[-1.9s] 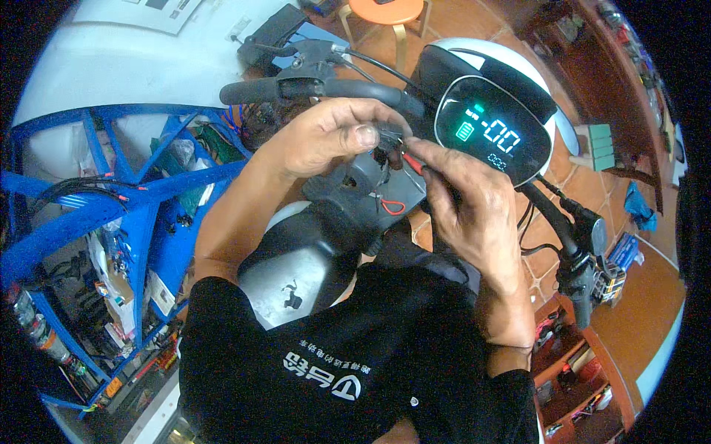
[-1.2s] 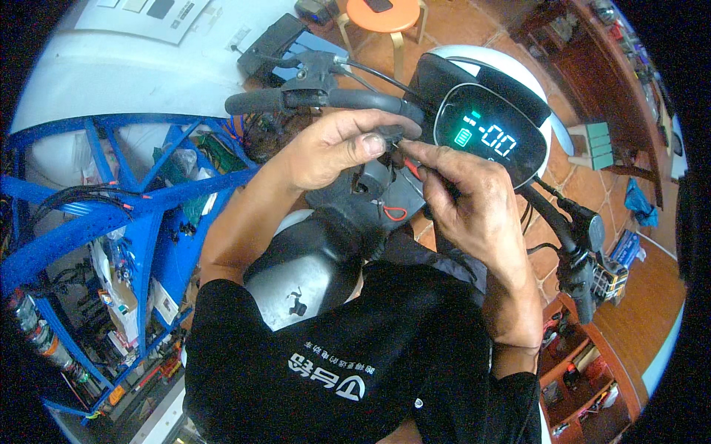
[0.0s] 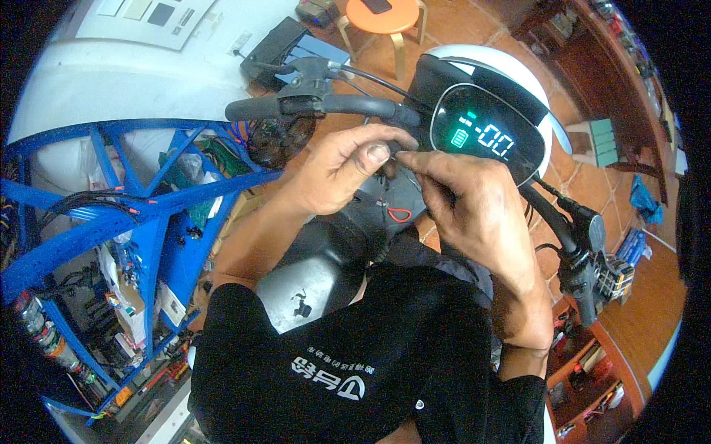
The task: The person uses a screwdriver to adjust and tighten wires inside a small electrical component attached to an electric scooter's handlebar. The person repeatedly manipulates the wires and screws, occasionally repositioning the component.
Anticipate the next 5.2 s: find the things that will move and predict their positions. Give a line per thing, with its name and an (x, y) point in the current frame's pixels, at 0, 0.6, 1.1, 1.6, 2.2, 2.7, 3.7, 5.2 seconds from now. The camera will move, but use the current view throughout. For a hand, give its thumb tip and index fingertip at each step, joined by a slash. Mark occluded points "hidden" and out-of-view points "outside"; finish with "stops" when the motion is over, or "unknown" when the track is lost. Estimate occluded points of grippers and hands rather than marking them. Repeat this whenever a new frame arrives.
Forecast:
black handlebar switch housing with wires: (382, 162) (382, 169) (384, 172) (382, 167) (383, 165) (388, 167) (368, 171) (358, 171)
metal pick tool with coil spring handle: hidden (397, 161) hidden hidden hidden hidden (398, 137) (434, 145)
left hand: (387, 152)/(407, 147) (385, 144)/(405, 131) (374, 124)/(411, 142) (363, 114)/(405, 134) (365, 118)/(402, 134) (373, 124)/(406, 135) (368, 137)/(401, 133) (354, 162)/(385, 158)
right hand: (432, 182)/(411, 161) (406, 176)/(398, 156) (423, 179)/(411, 154) (421, 174)/(408, 150) (416, 169)/(405, 143) (412, 163)/(405, 141) (398, 149)/(391, 127) (416, 154)/(397, 149)

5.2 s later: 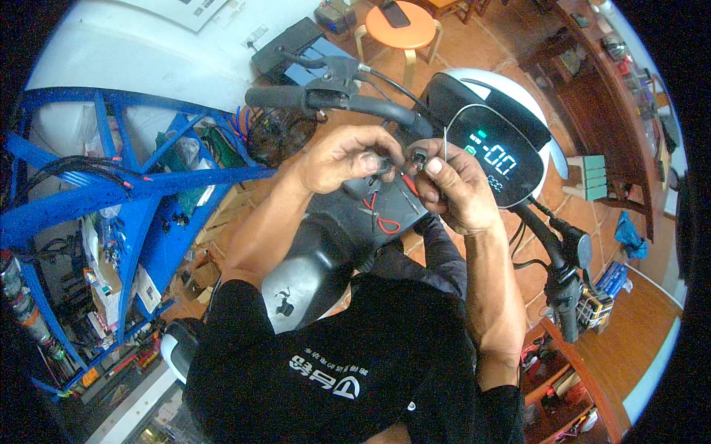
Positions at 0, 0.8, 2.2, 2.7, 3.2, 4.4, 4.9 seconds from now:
black handlebar switch housing with wires: (372, 170) (362, 170) (362, 166) (358, 165) (367, 159) (346, 167) (354, 168)
metal pick tool with coil spring handle: (446, 155) (423, 206) (414, 216) (420, 218) (424, 216) (409, 222) (425, 208)
small black switch button: (419, 159) (409, 172) (412, 180) (418, 180) (426, 167) (408, 170) (404, 173)
left hand: (373, 160)/(397, 163) (346, 157)/(385, 150) (351, 175)/(357, 140) (327, 147)/(358, 139) (336, 138)/(366, 132) (312, 142)/(346, 130) (325, 148)/(352, 146)
right hand: (430, 160)/(410, 155) (420, 171)/(401, 167) (422, 184)/(404, 171) (430, 179)/(409, 166) (441, 166)/(417, 152) (412, 176)/(392, 165) (408, 178)/(394, 167)

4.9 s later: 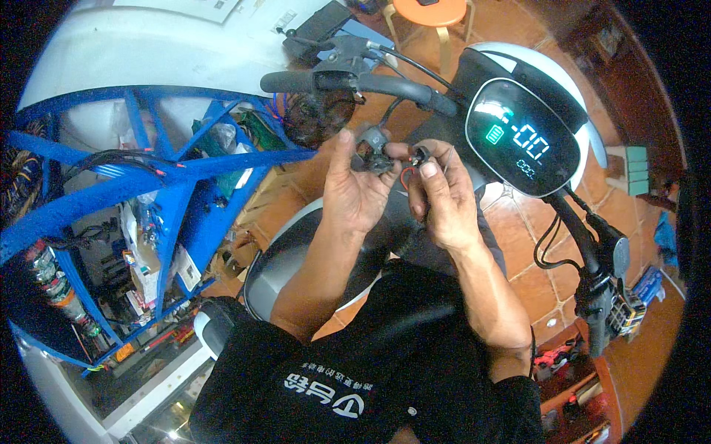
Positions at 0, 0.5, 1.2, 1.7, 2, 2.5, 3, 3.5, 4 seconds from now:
black handlebar switch housing with wires: (372, 151) (385, 155) (395, 119) (391, 126) (388, 130) (384, 136) (384, 144) (380, 149) (375, 148)
metal pick tool with coil spring handle: (447, 195) (463, 182) hidden hidden hidden (445, 266) (502, 271) (455, 216) (438, 200)
small black switch button: (420, 155) (428, 172) (353, 238) (334, 254) (324, 262) stops
left hand: (341, 131)/(370, 128) (364, 142)/(377, 139) (404, 116)/(394, 104) (407, 93)/(388, 96) (405, 95)/(386, 99) (388, 121)/(392, 113) (375, 141)/(390, 144) (357, 149)/(389, 146) (356, 143)/(387, 144)
right hand: (427, 161)/(415, 149) (435, 173)/(426, 165) (356, 235)/(359, 230) (334, 262)/(333, 253) (331, 261)/(327, 252) (427, 252)/(426, 245) (472, 251)/(458, 234) (416, 192)/(422, 183) (404, 178)/(414, 174)

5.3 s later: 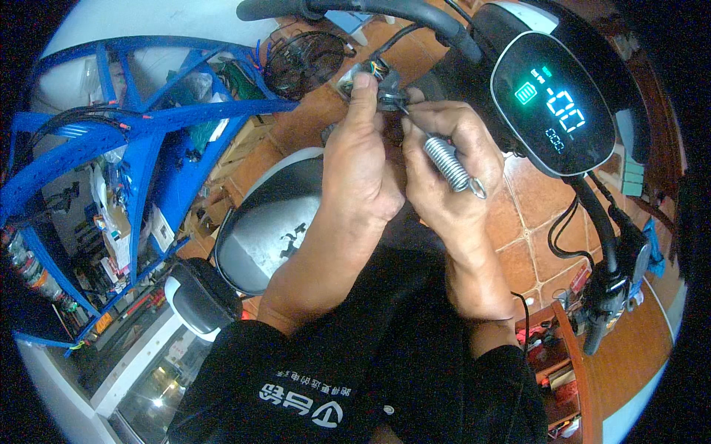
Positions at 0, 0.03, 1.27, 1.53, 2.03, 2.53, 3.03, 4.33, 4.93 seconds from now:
black handlebar switch housing with wires: (375, 85) (375, 85) (373, 86) (376, 77) (377, 71) (382, 69) (380, 78) (365, 85) (364, 89)
metal pick tool with coil spring handle: (446, 161) (443, 161) (445, 148) (500, 148) (449, 118) (460, 108) (456, 122) (489, 160) (461, 144)
left hand: (350, 78)/(392, 84) (348, 79)/(391, 82) (347, 77)/(390, 82) (339, 62)/(390, 69) (349, 59)/(395, 57) (356, 59)/(397, 60) (346, 71)/(398, 77) (343, 99)/(398, 94) (349, 100)/(398, 94)
right hand: (407, 131)/(422, 124) (406, 131)/(420, 124) (405, 126)/(415, 119) (432, 107)/(434, 95) (400, 87)/(402, 62) (401, 84)/(413, 56) (401, 96)/(420, 71) (434, 139)/(438, 126) (417, 129)/(428, 121)

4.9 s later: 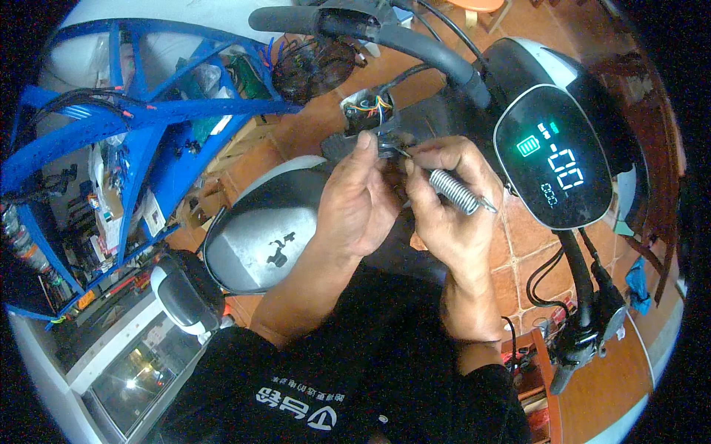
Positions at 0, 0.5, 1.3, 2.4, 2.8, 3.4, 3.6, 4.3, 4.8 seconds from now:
black handlebar switch housing with wires: (367, 122) (367, 123) (367, 121) (367, 118) (366, 116) (367, 115) (366, 114) stops
metal pick tool with coil spring handle: (453, 191) (453, 199) (441, 199) (426, 195) (435, 183) (439, 174) (439, 173) (430, 182) (438, 185)
left hand: (350, 133)/(399, 131) (354, 135)/(401, 134) (354, 135)/(396, 126) (349, 132)/(388, 121) (346, 129)/(382, 114) (351, 123)/(386, 110) (348, 122)/(384, 108) (348, 122)/(380, 109) (343, 123)/(390, 118)
right hand: (413, 169)/(424, 165) (413, 174)/(425, 172) (402, 175)/(416, 171) (397, 165)/(405, 166) (398, 164)/(408, 161) (400, 158)/(407, 154) (401, 158)/(408, 154) (401, 159)/(411, 155) (405, 162)/(415, 158)

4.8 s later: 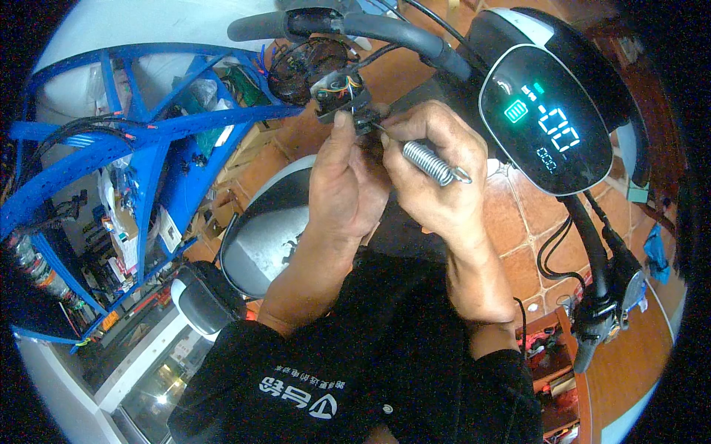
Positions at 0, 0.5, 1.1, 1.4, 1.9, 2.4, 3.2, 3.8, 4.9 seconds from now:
metal pick tool with coil spring handle: (428, 162) (433, 162) (442, 154) (444, 153) (443, 154) (444, 150) (441, 149) (436, 146) (442, 148)
left hand: (327, 115)/(371, 104) (330, 115)/(369, 103) (335, 120)/(369, 96) (331, 120)/(367, 96) (329, 114)/(375, 96) (332, 109)/(378, 101) (331, 116)/(370, 94) (328, 112)/(364, 89) (329, 107)/(368, 95)
right hand: (392, 143)/(400, 138) (396, 145)/(404, 142) (399, 144)/(406, 139) (399, 143)/(404, 141) (399, 139)/(404, 139) (400, 136)/(403, 132) (387, 132)/(391, 131) (386, 129)/(388, 128) (395, 135)/(399, 132)

